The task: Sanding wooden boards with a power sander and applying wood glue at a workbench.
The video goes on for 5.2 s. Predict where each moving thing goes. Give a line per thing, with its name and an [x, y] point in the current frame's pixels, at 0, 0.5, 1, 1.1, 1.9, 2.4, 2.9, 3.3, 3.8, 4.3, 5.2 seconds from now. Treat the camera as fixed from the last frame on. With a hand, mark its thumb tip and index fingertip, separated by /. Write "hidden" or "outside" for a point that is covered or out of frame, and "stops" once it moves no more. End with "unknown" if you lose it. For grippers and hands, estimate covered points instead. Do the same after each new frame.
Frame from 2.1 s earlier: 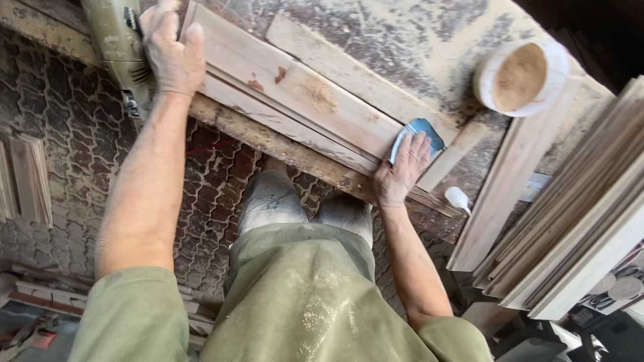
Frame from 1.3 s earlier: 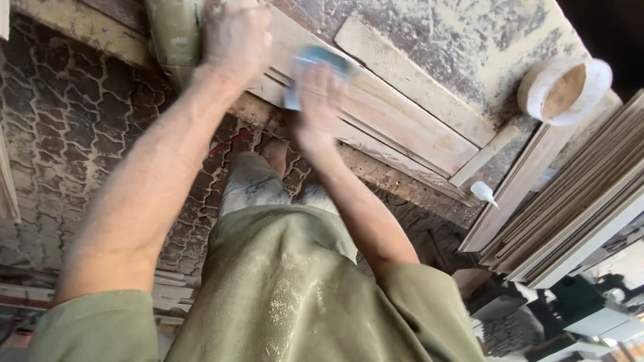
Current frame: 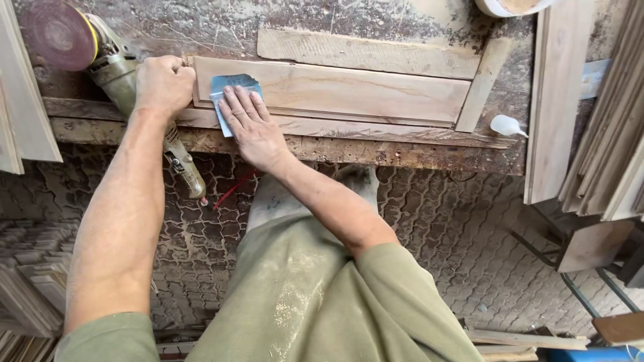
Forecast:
olive power sander with yellow disc: [123, 85] [123, 85] [123, 85] [123, 85] [109, 70] [149, 148] [166, 194] [178, 155] [181, 166] [201, 120] [357, 110]
pale grooved wooden board: [327, 93] [303, 74] [293, 81] stops
large folded blue sandpaper: [235, 99] [456, 50] [593, 86] [590, 79] [542, 46] stops
left hand: [181, 73]/[189, 78] [196, 82]/[186, 74] [286, 160]/[278, 158] [287, 161]/[278, 159] [143, 88]/[91, 78] [142, 190]/[184, 141] [187, 190]/[160, 195] [212, 161]/[178, 151] [215, 172]/[182, 168] [228, 138]/[187, 122] [367, 137]/[350, 111]
right hand: [246, 126]/[227, 96] [461, 63]/[467, 43] [604, 80]/[607, 82] [600, 75]/[599, 77] [454, 177]/[454, 164] [236, 244]/[232, 219] [256, 238]/[250, 206] [252, 232]/[247, 189] [249, 233]/[242, 190] [369, 169]/[376, 144] [464, 106]/[498, 85]

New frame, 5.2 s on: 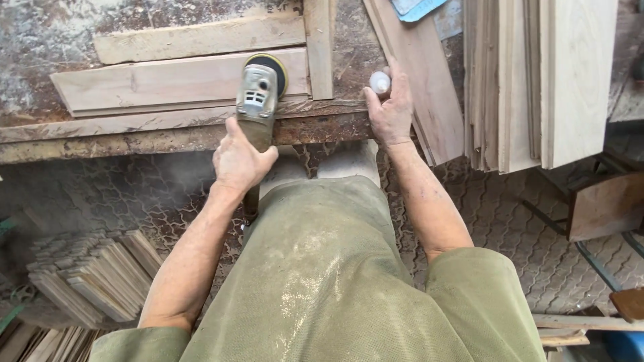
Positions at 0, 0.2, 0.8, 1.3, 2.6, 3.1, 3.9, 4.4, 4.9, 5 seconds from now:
olive power sander with yellow disc: [256, 123] [278, 127] [249, 125] [212, 142] [197, 152] [154, 168] [104, 187] [211, 170] [238, 156] [201, 162]
pale grooved wooden board: [181, 83] [181, 83] [181, 83] [181, 83] [207, 110] [192, 114] [197, 112] [191, 111] [183, 109] [182, 103]
left hand: [266, 148]/[240, 127] [281, 151]/[256, 128] [269, 151]/[236, 128] [230, 164]/[195, 145] [213, 172]/[180, 157] [177, 184]/[144, 174] [130, 200]/[97, 194] [221, 195]/[195, 179] [247, 185]/[224, 168] [215, 189]/[187, 172]
right hand: [369, 90]/[392, 59] [369, 93]/[396, 62] [381, 121]/[394, 110] [336, 123]/[343, 112] [318, 86]/[324, 72] [307, 78]/[312, 70] [311, 77]/[319, 67] [306, 78]/[313, 69] [302, 70]/[312, 59] [305, 66]/[314, 56]

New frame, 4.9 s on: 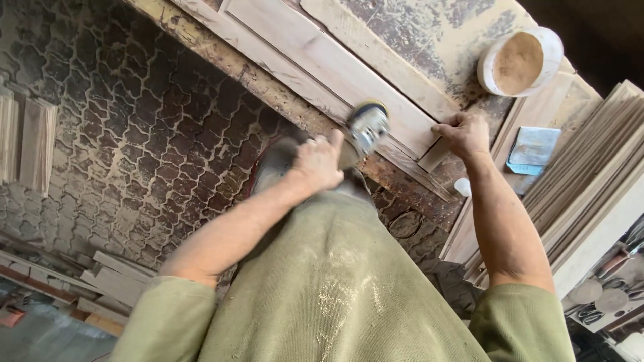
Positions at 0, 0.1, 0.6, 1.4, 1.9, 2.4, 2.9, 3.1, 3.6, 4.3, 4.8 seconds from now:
olive power sander with yellow disc: [352, 146] [325, 125] [167, 62] [142, 167] [221, 147] [234, 136] [236, 135] [237, 134] [234, 131] [226, 197] [256, 187]
pale grooved wooden board: [332, 68] [335, 65] [335, 73] [304, 58] [285, 76] [291, 76] [290, 77] [289, 80] [288, 75] [299, 35] [302, 38]
left hand: [335, 169]/[331, 142] [314, 152]/[304, 119] [189, 87]/[161, 62] [137, 188]/[164, 162] [214, 145]/[237, 144] [224, 140]/[256, 138] [225, 139]/[257, 135] [227, 139]/[257, 136] [217, 135]/[248, 128] [243, 207]/[228, 186] [272, 206]/[250, 199]
right hand: [431, 132]/[441, 132] [434, 131]/[444, 131] [414, 109]/[425, 99] [338, 71]/[356, 80] [315, 88]/[331, 99] [313, 88]/[329, 98] [314, 88]/[330, 99] [314, 90]/[331, 100] [305, 99]/[322, 100] [299, 68]/[302, 69] [302, 61]/[303, 61]

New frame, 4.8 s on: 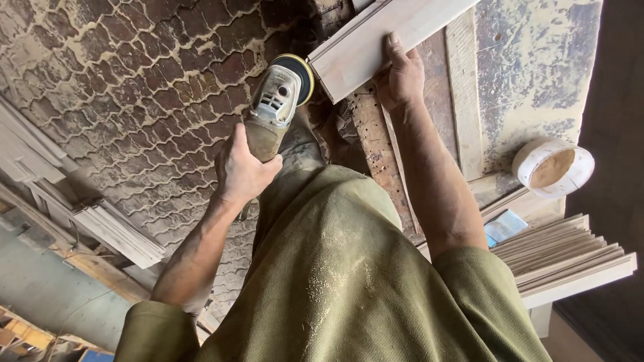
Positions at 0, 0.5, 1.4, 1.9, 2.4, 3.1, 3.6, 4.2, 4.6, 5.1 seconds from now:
olive power sander with yellow disc: [268, 126] [268, 127] [249, 135] [216, 121] [204, 62] [285, 89] [310, 91] [288, 87] [270, 101] [233, 111]
pale grooved wooden board: [413, 15] [407, 21] outside outside outside hidden hidden hidden hidden hidden
pale grooved wooden board: [508, 206] [508, 206] [508, 206] [508, 206] [508, 206] [485, 272] [490, 279] [478, 306] [504, 273] [468, 162]
left hand: [274, 155]/[253, 134] [277, 158]/[254, 133] [258, 164]/[239, 138] [231, 137]/[223, 136] [211, 64]/[214, 73] [282, 79]/[268, 72] [301, 90]/[285, 76] [284, 84]/[268, 74] [277, 111]/[246, 90] [240, 124]/[206, 105]
right hand: [396, 38]/[389, 33] [392, 38]/[384, 33] [392, 53]/[387, 48] outside outside [406, 255]/[430, 264] [398, 254]/[429, 261] [400, 286]/[404, 281] [398, 283]/[409, 274] [403, 168]/[433, 161]

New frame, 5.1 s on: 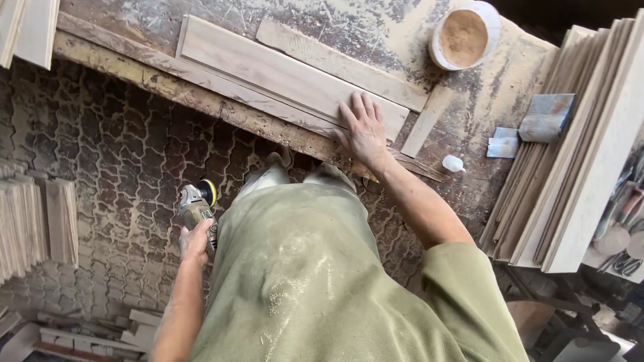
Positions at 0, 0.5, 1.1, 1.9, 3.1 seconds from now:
olive power sander with yellow disc: [198, 214] [193, 199] [184, 137] [131, 95] [193, 65]
pale grooved wooden board: [292, 80] [319, 72] [314, 82] stops
small white glue bottle: [453, 163] [453, 163] [453, 163] [453, 163] [384, 154]
left hand: [216, 218]/[199, 225] [202, 209]/[186, 202] [184, 148]/[167, 124] [131, 89]/[139, 59] [394, 161]/[392, 131]
right hand: [335, 131]/[343, 102] [336, 108]/[337, 83] [241, 185]/[236, 154] [220, 198]/[223, 159] [387, 151]/[397, 127]

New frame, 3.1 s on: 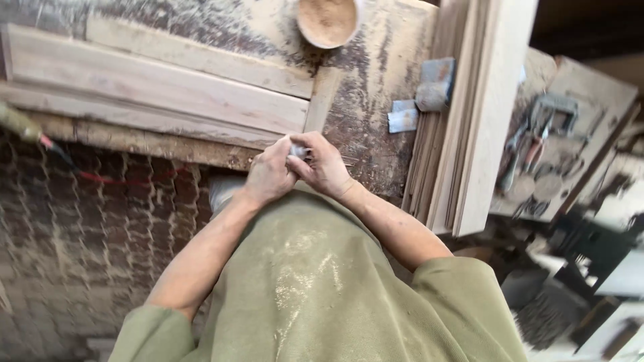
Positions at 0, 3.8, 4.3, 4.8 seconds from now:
small folded blue sandpaper: [404, 117] [290, 114] [290, 117] [279, 121]
small white glue bottle: [298, 152] hidden hidden [194, 87]
right hand: [290, 158]/[294, 133] [302, 128]/[295, 114] [275, 154]/[281, 118] [285, 146]/[273, 126]

